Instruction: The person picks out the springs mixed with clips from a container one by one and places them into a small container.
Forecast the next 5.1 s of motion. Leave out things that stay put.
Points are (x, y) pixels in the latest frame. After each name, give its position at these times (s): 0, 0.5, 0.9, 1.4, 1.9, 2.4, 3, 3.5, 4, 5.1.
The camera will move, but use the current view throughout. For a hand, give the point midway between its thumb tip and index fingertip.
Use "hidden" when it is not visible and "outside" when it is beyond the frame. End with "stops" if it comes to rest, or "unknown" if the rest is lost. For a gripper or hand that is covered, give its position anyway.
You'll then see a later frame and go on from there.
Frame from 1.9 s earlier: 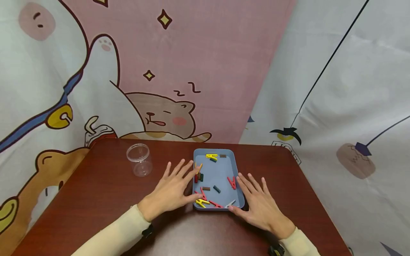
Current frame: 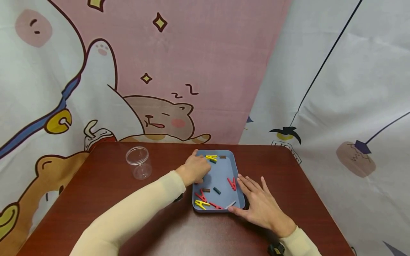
dark green spring: hidden hidden hidden (203, 175) (198, 174) (191, 174) (181, 171) (171, 165) (160, 157) (138, 151)
left hand: (206, 180) (208, 180) (208, 178) (208, 178) (205, 177) (196, 177) (186, 173) (176, 167) (166, 157) (142, 152)

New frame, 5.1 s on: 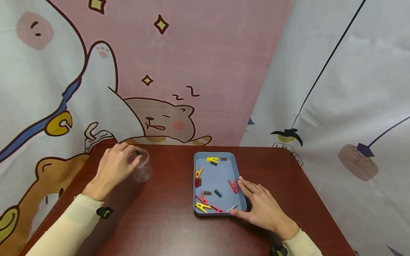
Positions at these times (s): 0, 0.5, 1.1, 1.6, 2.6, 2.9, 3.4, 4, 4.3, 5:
dark green spring: (138, 153) (145, 166) stops
left hand: (143, 154) (141, 155) (153, 154) (162, 157) (187, 168) (194, 171) (201, 175) (205, 180) (207, 183) (205, 185)

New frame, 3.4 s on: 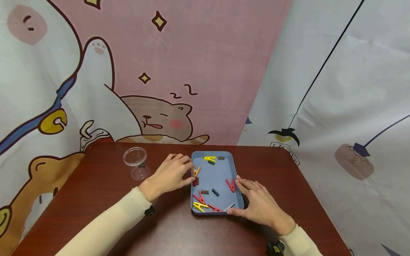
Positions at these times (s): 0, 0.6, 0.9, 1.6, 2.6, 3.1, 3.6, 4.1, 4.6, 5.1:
brown spring: (197, 181) hidden hidden hidden hidden (201, 179) (199, 179) (197, 178) (189, 175) (180, 173)
left hand: (199, 174) (203, 180) (204, 182) (203, 185) (206, 183) (207, 182) (205, 182) (204, 180) (195, 178) (186, 175)

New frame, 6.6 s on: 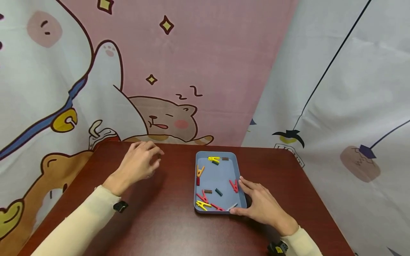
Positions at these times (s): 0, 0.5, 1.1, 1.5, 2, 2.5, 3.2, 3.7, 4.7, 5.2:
brown spring: (158, 156) (150, 153) (141, 153) (137, 153) hidden hidden hidden hidden hidden hidden
left hand: (165, 158) (154, 155) (145, 155) (142, 155) (142, 153) (143, 153) (151, 155) (158, 159) (182, 170) (190, 172)

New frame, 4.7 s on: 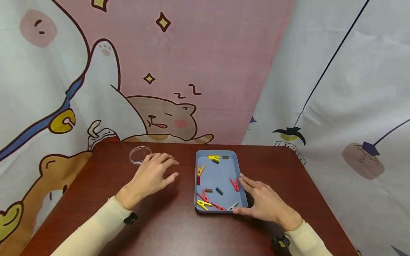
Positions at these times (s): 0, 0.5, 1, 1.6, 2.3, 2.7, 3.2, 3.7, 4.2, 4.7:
left hand: (182, 170) (190, 172) (197, 175) (203, 175) (207, 181) (206, 183) (205, 185) (207, 182) (206, 183) (208, 179)

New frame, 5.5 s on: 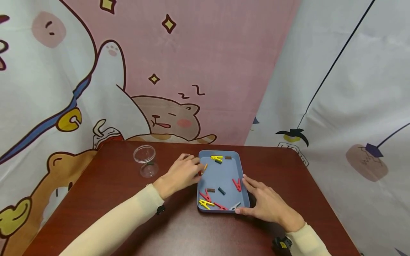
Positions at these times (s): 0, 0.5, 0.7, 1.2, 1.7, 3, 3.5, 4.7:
red spring: (199, 174) (191, 168) (187, 167) (181, 165) (175, 158) (147, 149) (145, 152) hidden
left hand: (206, 176) (197, 171) (194, 169) (188, 166) (181, 160) (150, 150) stops

